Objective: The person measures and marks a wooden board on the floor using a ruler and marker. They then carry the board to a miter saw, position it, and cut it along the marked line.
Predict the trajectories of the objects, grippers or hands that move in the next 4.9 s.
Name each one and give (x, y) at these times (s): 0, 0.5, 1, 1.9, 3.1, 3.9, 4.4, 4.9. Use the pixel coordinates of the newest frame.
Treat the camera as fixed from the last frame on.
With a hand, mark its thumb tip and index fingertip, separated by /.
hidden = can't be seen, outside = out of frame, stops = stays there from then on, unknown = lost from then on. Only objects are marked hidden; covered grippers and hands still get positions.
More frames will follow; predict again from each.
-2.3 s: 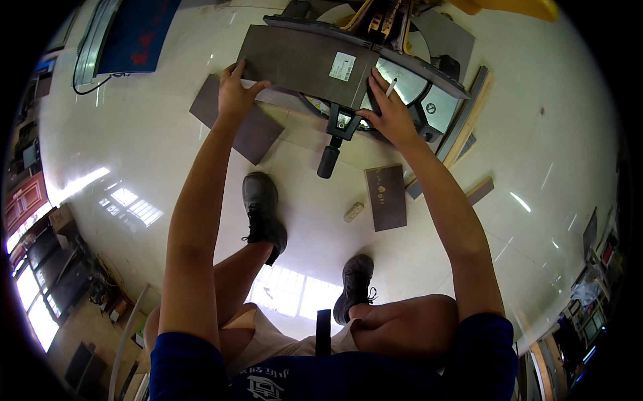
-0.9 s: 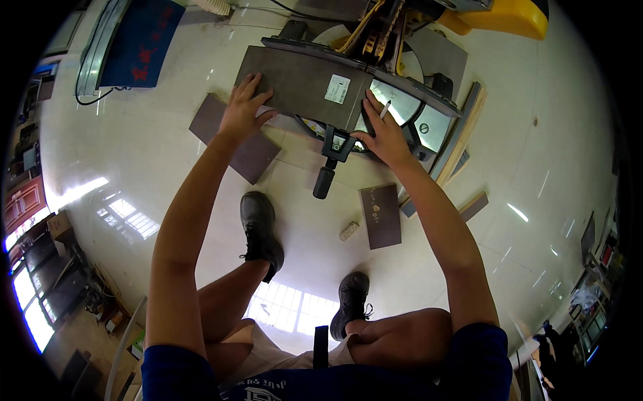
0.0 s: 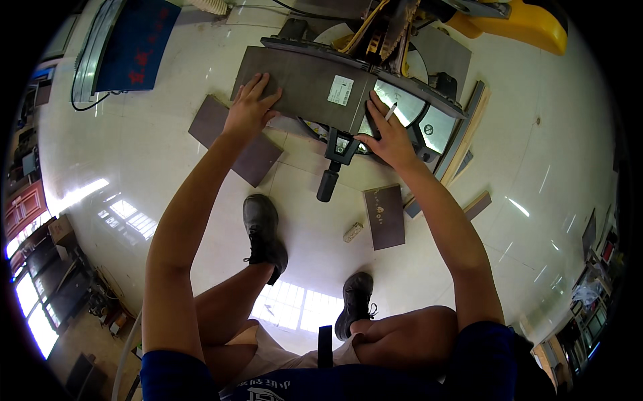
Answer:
dark brown board with white label: (303, 87) (306, 87) (314, 88) (288, 143) (363, 145) (395, 122) (406, 120) (412, 123)
thin white marker pen: (391, 111) (392, 111) (395, 112) (383, 100) (421, 177) (465, 159) stops
left hand: (275, 115)/(281, 90) (266, 103)/(277, 85) (274, 104)/(264, 73) (264, 192)/(267, 191) (396, 189)/(411, 192) (351, 139)/(349, 109) (368, 144)/(361, 113) (372, 145)/(367, 116)
right hand: (358, 139)/(369, 103) (361, 138)/(371, 101) (363, 139)/(374, 103) (352, 120)/(364, 96) (414, 176)/(411, 173) (423, 154)/(453, 139) (425, 168)/(465, 141) (428, 167)/(467, 147)

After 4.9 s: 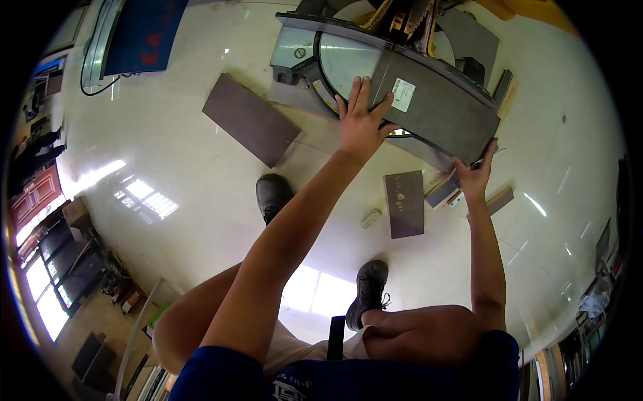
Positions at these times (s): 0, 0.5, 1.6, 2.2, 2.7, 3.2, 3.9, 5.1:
thin white marker pen: (496, 150) (499, 151) (500, 152) (505, 153) (419, 98) (298, 57) (302, 100) (302, 100)
yellow miter saw head with clear blade guard: (417, 12) (417, 12) (417, 12) (417, 12) (417, 12) (417, 12) outside (476, 60)
left hand: (395, 128)/(392, 97) (395, 129)/(391, 98) (396, 130)/(394, 100) (396, 130)/(393, 100) (427, 166)/(429, 147) (300, 78)/(292, 80) (342, 117)/(344, 118) (327, 112)/(331, 110)
right hand: (453, 156)/(495, 138) (453, 158)/(495, 138) (456, 159)/(495, 140) (462, 164)/(505, 138) (482, 232)/(478, 134) unknown

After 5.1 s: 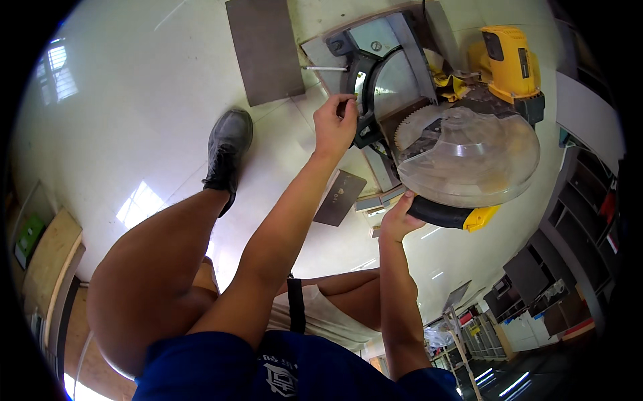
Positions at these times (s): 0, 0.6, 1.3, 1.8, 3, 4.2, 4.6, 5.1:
yellow miter saw head with clear blade guard: (468, 150) (474, 154) (473, 157) (472, 158) (471, 161) stops
left hand: (353, 101)/(354, 100) (389, 117)/(400, 104) (379, 128)/(418, 108) (379, 128)/(417, 107) (378, 128)/(415, 107) (377, 127)/(414, 106) (377, 128)/(406, 106) (378, 130)/(412, 109)

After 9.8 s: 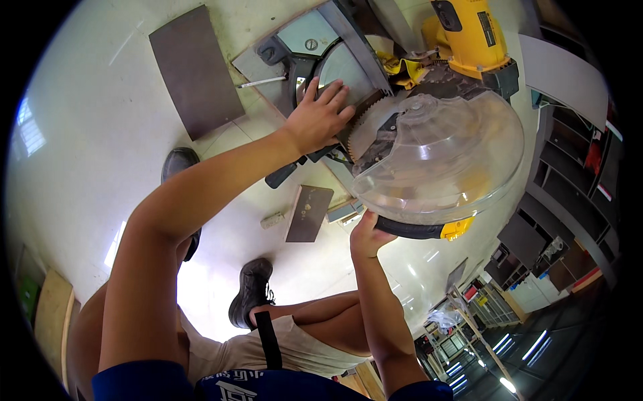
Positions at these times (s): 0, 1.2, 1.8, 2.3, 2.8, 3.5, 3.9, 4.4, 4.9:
dark brown board with white label: (352, 130) (370, 151) stops
yellow miter saw head with clear blade guard: (438, 153) (423, 116) (474, 113) (468, 135) (501, 101) (509, 131) (509, 129) (507, 117) (511, 99)
left hand: (334, 140)/(352, 107) (408, 207)/(413, 177) (460, 186)/(456, 160) (463, 209)/(469, 173) (494, 174)/(487, 147) (500, 184)/(494, 164) (508, 192)/(498, 165) (496, 192)/(509, 152) (433, 238)/(453, 219)
right hand: (371, 202)/(402, 195) (379, 189)/(375, 158) (412, 192)/(425, 166) (481, 183)/(464, 157) (347, 164)/(372, 145) (340, 153)/(354, 140) (479, 185)/(477, 174) (531, 156)/(505, 138) (551, 142)/(529, 131)

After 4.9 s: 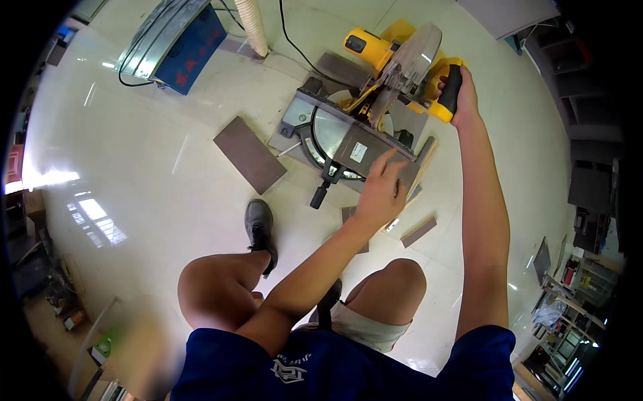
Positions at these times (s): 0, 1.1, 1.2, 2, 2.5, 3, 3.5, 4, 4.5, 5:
dark brown board with white label: (378, 158) (378, 158) (378, 158) (379, 162) (380, 161) (380, 163) (376, 161) (362, 159) hidden hidden
yellow miter saw head with clear blade guard: (410, 70) (407, 76) (408, 81) (406, 87) (406, 90) (405, 93) (402, 113) (393, 123) (387, 128) (386, 132)
left hand: (399, 182)/(404, 163) (311, 166)/(313, 163) (321, 171)/(321, 170) (380, 180)/(381, 167) (385, 178)/(387, 166) (386, 181)/(388, 167) (391, 186)/(393, 172) (396, 174)/(396, 162) unknown
right hand: (460, 67)/(441, 76) (457, 64)/(445, 77) (458, 72)/(444, 84) (459, 87)/(442, 98) unknown

